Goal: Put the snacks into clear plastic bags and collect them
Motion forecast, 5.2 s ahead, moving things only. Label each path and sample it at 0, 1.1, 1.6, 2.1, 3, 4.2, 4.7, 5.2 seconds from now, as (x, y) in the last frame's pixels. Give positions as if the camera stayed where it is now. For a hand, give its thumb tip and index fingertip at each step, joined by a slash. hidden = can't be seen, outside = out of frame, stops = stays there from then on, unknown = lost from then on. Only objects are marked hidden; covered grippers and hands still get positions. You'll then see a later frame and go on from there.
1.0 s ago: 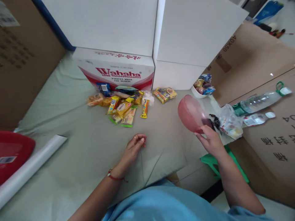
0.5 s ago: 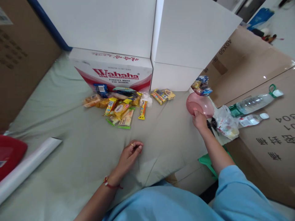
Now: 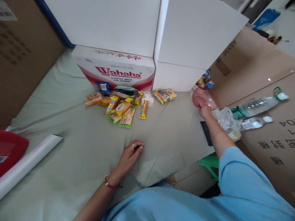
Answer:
pink translucent plastic bowl: (204, 99) (187, 98) stops
bunch of yellow-orange snack bars: (161, 96) (161, 96) (158, 98) (190, 101) hidden (181, 101) stops
pale yellow snack packet: (171, 94) (171, 94) (171, 94) (171, 94) (168, 95) (189, 99) stops
right hand: (199, 109)/(198, 104) (165, 96)/(165, 92) (156, 97)/(158, 97) (189, 96)/(190, 96) (162, 93)/(167, 91) (191, 91)/(192, 93) unknown

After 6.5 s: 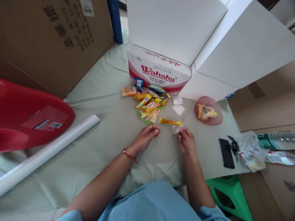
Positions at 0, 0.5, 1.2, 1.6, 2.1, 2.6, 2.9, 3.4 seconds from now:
clear plastic sheet: (176, 130) (168, 138) (171, 143) (166, 141) (166, 141) (168, 137) (167, 148) (134, 168)
long yellow-orange snack bar: (170, 122) (162, 125) stops
left hand: (160, 130)/(159, 131) (163, 135)/(159, 136) (151, 144)/(148, 142) (164, 144)/(163, 133) (159, 131)/(157, 134) (161, 146)/(160, 133) (147, 146)/(144, 145) (114, 160)/(117, 157)
right hand: (180, 127)/(180, 129) (171, 138)/(171, 141) (183, 146)/(183, 148) (171, 148)/(171, 141) (176, 166)/(171, 165) (169, 145)/(168, 144) (188, 151)/(188, 152) (146, 125)/(145, 128)

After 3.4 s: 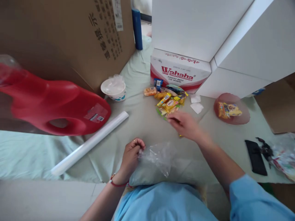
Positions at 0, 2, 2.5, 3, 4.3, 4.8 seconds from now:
clear plastic sheet: (159, 157) (175, 165) stops
white paper bowl with blue pattern: (115, 90) (175, 141) (175, 143) (231, 155) hidden outside
crumpled whitish plastic bags: (115, 83) (195, 135) (202, 114) (207, 99) stops
left hand: (142, 149)/(144, 147) (173, 143)/(165, 131) (171, 144)/(164, 133) (194, 147)/(189, 142) (172, 149)/(167, 152) unknown
right hand: (168, 119)/(167, 122) (193, 137)/(193, 130) unknown

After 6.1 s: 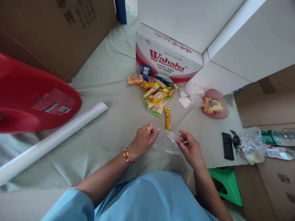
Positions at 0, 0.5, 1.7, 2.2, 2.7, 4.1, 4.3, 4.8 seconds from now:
clear plastic sheet: (167, 142) (169, 136) (168, 143) (178, 153) (174, 148) (159, 162) (156, 154) (160, 151)
left hand: (158, 128)/(153, 134) (145, 122)/(145, 118) (156, 137)/(151, 139) (164, 156)/(166, 157) (158, 154)/(155, 154) (140, 144)/(129, 125) (136, 139)/(134, 140) (147, 148)/(143, 147)
right hand: (177, 140)/(180, 132) (188, 142)/(189, 141) (189, 143)/(187, 145) (193, 141)/(188, 136) (189, 131)/(187, 131) (162, 148)/(155, 137) (156, 125)/(157, 126) (153, 120)/(153, 121)

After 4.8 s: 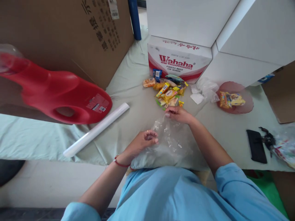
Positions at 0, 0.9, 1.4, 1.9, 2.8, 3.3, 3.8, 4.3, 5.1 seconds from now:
clear plastic sheet: (171, 141) (168, 141) (169, 137) (166, 140) (166, 140) (166, 140) (166, 140) (166, 140) (163, 138)
yellow wrapped cake with white label: (170, 95) (170, 95) (170, 95) (167, 95) (165, 130) (165, 133) (166, 134) (167, 133) (164, 137)
left hand: (159, 138)/(157, 139) (160, 131)/(162, 125) (158, 130)/(158, 118) (158, 130)/(158, 118) (156, 128)/(158, 117) (154, 126)/(154, 116) (141, 157)/(148, 145) (145, 148)/(149, 137) (136, 159)/(141, 158)
right hand: (164, 115)/(165, 117) (164, 112)/(160, 105) (193, 141)/(187, 137) (173, 96)/(168, 92) (168, 136)/(166, 125) (168, 138)/(164, 129) (182, 170)/(178, 160) (170, 138)/(166, 131) (186, 163)/(181, 162)

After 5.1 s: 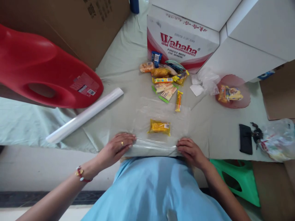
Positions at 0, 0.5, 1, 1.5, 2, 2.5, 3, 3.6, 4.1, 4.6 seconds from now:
clear plastic sheet: (159, 128) (160, 124) (157, 118) (157, 118) (157, 126) (158, 127) (159, 128) (164, 127) (165, 126) (154, 124)
yellow wrapped cake with white label: (159, 127) (159, 127) (160, 126) (162, 126) (162, 127) (158, 129) (159, 128) (158, 125) (159, 124) (153, 124)
left hand: (130, 147)/(135, 147) (138, 108)/(138, 108) (152, 136)/(164, 127) (158, 131)/(163, 125) (150, 134)/(158, 131) (146, 123)/(135, 100) (127, 128)/(131, 126) (156, 131)/(156, 133) (156, 137)/(164, 127) (148, 139)/(155, 132)
right hand: (180, 153)/(176, 152) (188, 121)/(186, 119) (167, 123)/(162, 121) (161, 105)/(161, 107) (163, 135)/(156, 133) (160, 135)/(156, 129) (160, 138)/(152, 131) (159, 138)/(152, 136) (179, 128)/(180, 128) (152, 124)/(153, 124)

